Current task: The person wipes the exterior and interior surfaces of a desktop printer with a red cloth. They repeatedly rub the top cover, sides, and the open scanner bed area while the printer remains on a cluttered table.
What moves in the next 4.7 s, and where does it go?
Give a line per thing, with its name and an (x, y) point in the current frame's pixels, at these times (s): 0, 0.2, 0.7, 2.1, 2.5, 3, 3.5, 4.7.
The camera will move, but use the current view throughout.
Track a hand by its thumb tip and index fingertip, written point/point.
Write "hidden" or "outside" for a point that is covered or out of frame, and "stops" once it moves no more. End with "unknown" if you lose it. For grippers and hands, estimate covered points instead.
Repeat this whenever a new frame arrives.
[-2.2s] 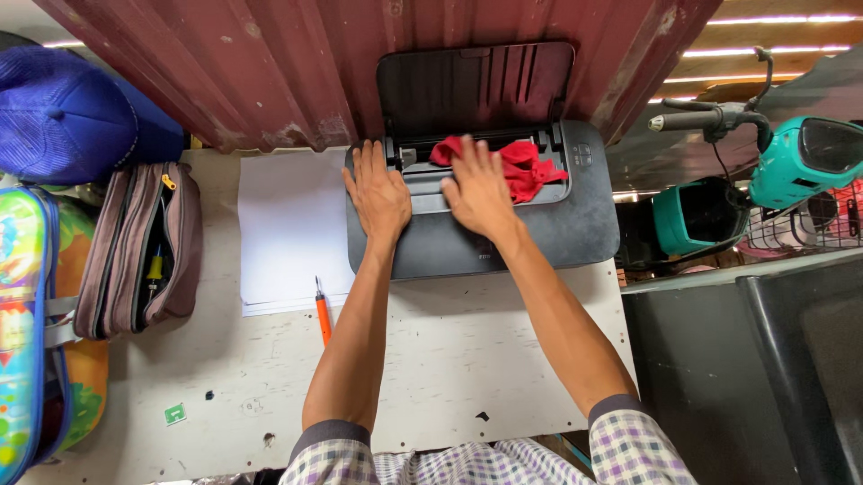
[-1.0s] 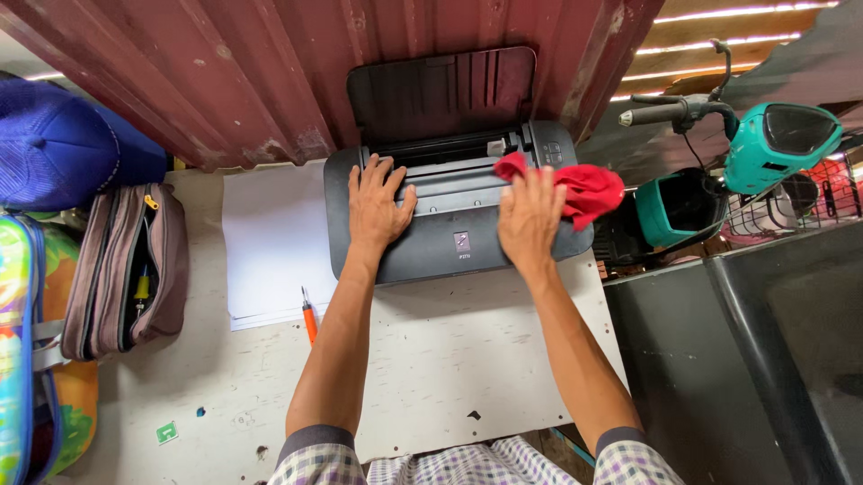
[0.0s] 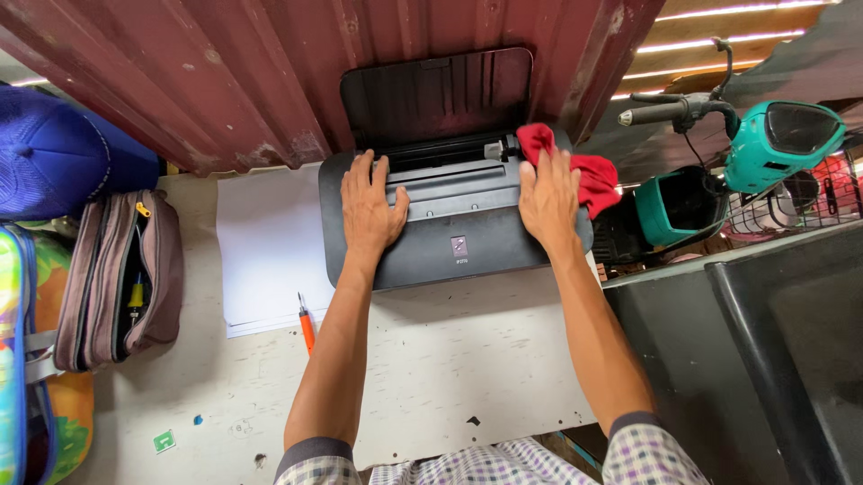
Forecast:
red cloth: (574, 170) (573, 161) (558, 174) (462, 173) (486, 161) (497, 158) (502, 159) (503, 125)
left hand: (400, 189)/(383, 159) (397, 187)/(372, 154) (395, 185)/(372, 151) (367, 176)/(348, 150) (367, 177)/(347, 151) (367, 177)/(349, 151) (370, 177)/(350, 149) (388, 181)/(376, 158)
right hand: (523, 169)/(543, 150) (526, 165)/(546, 143) (486, 183)/(513, 160) (417, 202)/(415, 185) (449, 163)/(446, 138) (449, 163)/(455, 137) (453, 158)/(466, 132) (482, 132)/(487, 92)

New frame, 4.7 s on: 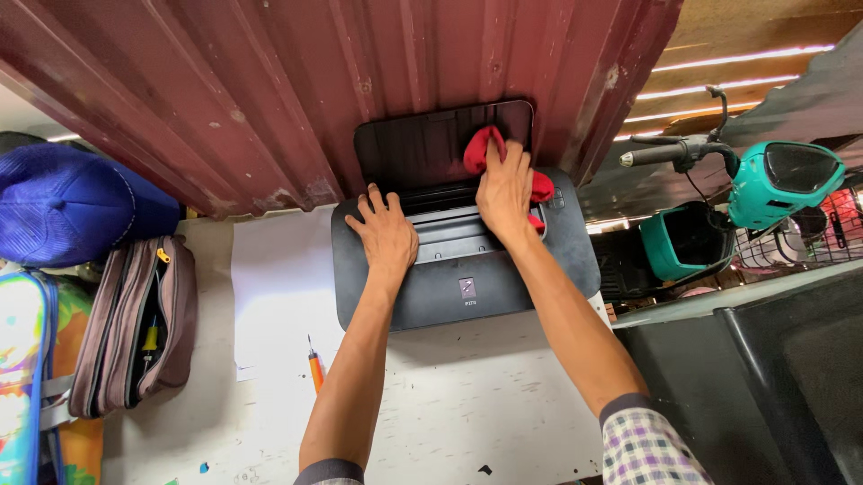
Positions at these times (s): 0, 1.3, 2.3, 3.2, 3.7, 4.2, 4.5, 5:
red cloth: (510, 168) (499, 170) (488, 160) (456, 177) (454, 176) (439, 179) (445, 197) (432, 192)
left hand: (400, 221)/(389, 199) (400, 223)/(388, 200) (400, 223)/(387, 200) (397, 222)/(384, 196) (399, 223)/(377, 183) (386, 218)/(368, 183) (381, 215)/(366, 183) (367, 211)/(358, 186)
right hand: (490, 175)/(494, 139) (476, 169)/(481, 134) (464, 162)/(464, 121) (431, 177)/(426, 137) (427, 172)/(417, 132) (414, 176)/(406, 140) (408, 192)/(405, 158) (392, 194)/(389, 157)

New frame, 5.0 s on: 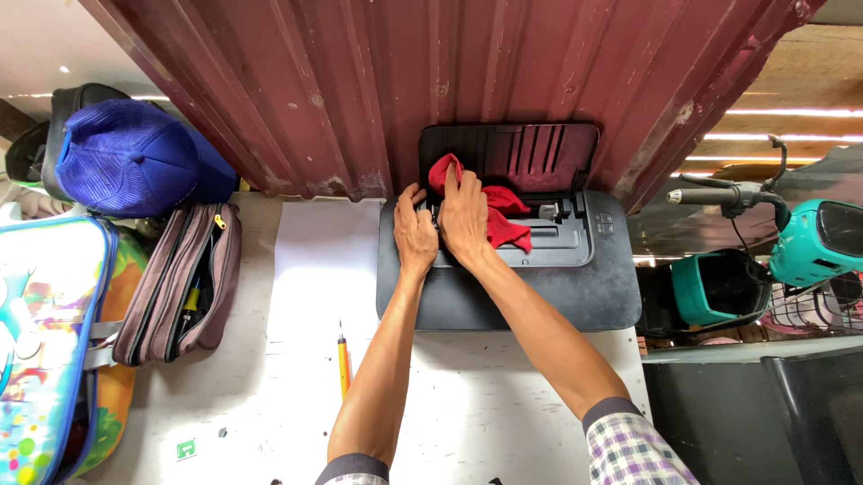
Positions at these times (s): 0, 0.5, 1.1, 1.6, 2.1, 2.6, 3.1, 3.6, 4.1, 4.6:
red cloth: (488, 202) (479, 214) (517, 226) (586, 208) (492, 209) (492, 208) (545, 212) (515, 222) (574, 244) (580, 246)
right hand: (448, 198)/(451, 161) (437, 214)/(429, 178) (471, 246)/(471, 224) (577, 217)/(582, 201) (459, 224)/(463, 210) (453, 224)/(450, 210) (506, 225)/(504, 208) (474, 251)/(468, 235) (508, 245)/(517, 238) (517, 255)/(526, 249)

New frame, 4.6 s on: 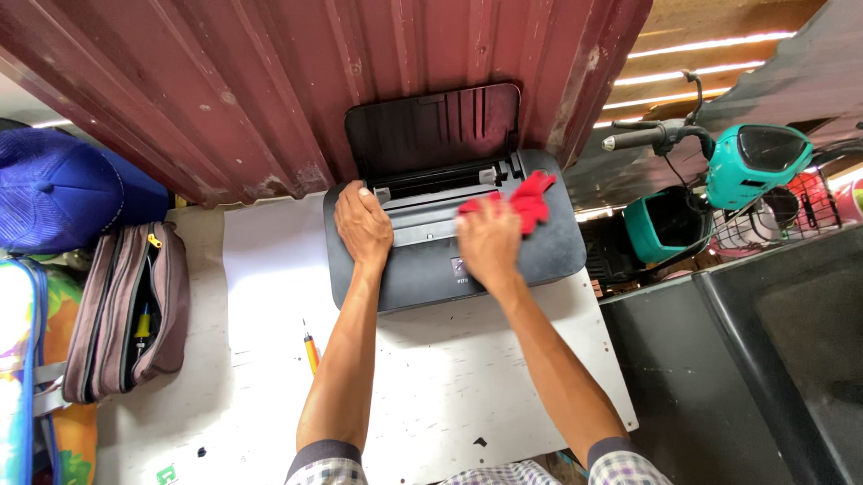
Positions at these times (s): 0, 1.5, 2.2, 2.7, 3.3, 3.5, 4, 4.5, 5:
red cloth: (516, 203) (414, 204) (413, 205) (429, 213) (509, 204) (474, 210) (561, 219) (555, 203) (549, 200)
left hand: (363, 190)/(359, 182) (330, 207)/(341, 193) (328, 204)/(339, 191) (338, 203)/(344, 189) (379, 210)/(358, 191) (387, 211)/(361, 191) (390, 209)/(365, 189) (390, 209)/(368, 188) (400, 209)/(366, 186)
right hand: (459, 223)/(468, 216) (358, 236)/(363, 212) (355, 224)/(363, 204) (378, 250)/(383, 233) (456, 219)/(464, 213) (424, 241)/(432, 237) (508, 218)/(520, 215) (502, 204)/(511, 196) (484, 205)/(494, 196)

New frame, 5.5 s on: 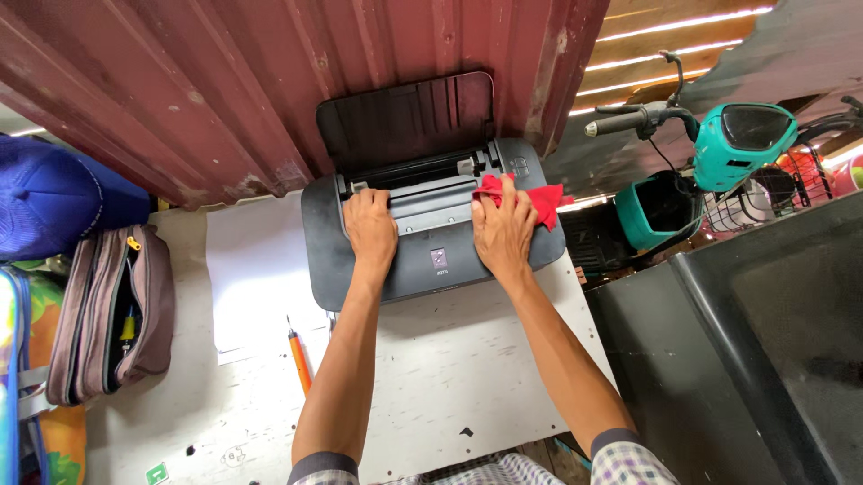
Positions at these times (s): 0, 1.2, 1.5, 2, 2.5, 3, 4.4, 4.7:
red cloth: (529, 198) (526, 173) (514, 147) (522, 139) (536, 167) (536, 191) (545, 220) (544, 208)
left hand: (382, 210)/(387, 192) (449, 206)/(435, 176) (448, 205)/(436, 176) (448, 204)/(435, 175) (445, 203)/(434, 176) (445, 203)/(433, 175) (445, 204)/(433, 178) (475, 216)/(462, 193)
right hand: (475, 206)/(482, 193) (490, 189)/(502, 169) (486, 161)/(492, 145) (509, 148)/(516, 138) (518, 182)/(529, 166) (507, 204)/(523, 186) (486, 241)/(503, 221) (521, 223)/(533, 208)

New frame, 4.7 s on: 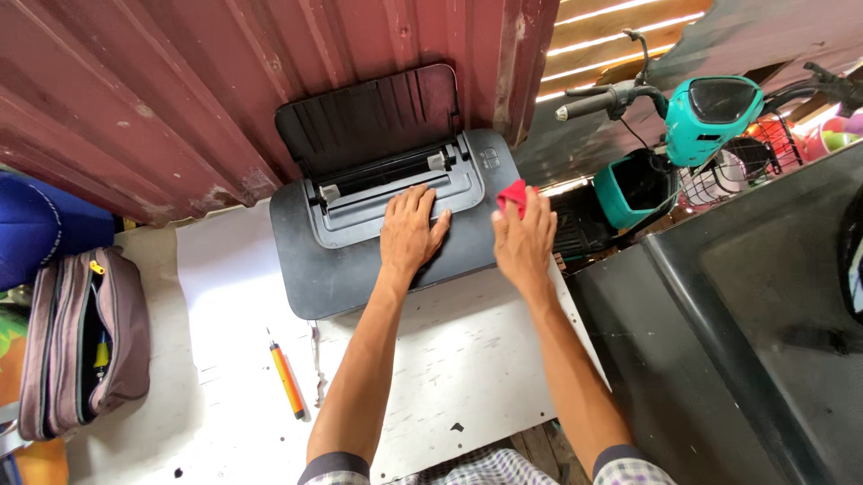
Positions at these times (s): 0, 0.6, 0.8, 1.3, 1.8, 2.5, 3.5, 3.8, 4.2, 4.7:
red cloth: (515, 199) (534, 226) (493, 253) (465, 247) (431, 263) (385, 269) (337, 294) (371, 259) (346, 261) (316, 243)
left hand: (447, 212)/(431, 191) (430, 222)/(415, 197) (419, 232)/(399, 203) (380, 243)/(353, 217) (368, 250)/(347, 225) (323, 256)/(290, 235) (286, 267)/(282, 245) (284, 267)/(283, 246) (288, 267)/(286, 244) (284, 258)/(280, 233)
right hand: (494, 216)/(506, 200) (504, 236)/(521, 220) (437, 274)/(447, 254) (406, 270)/(421, 248) (402, 284)/(414, 258) (357, 289)/(370, 265) (319, 317)/(332, 292) (338, 279)/(357, 251) (324, 282)/(332, 261) (287, 254)/(288, 236)

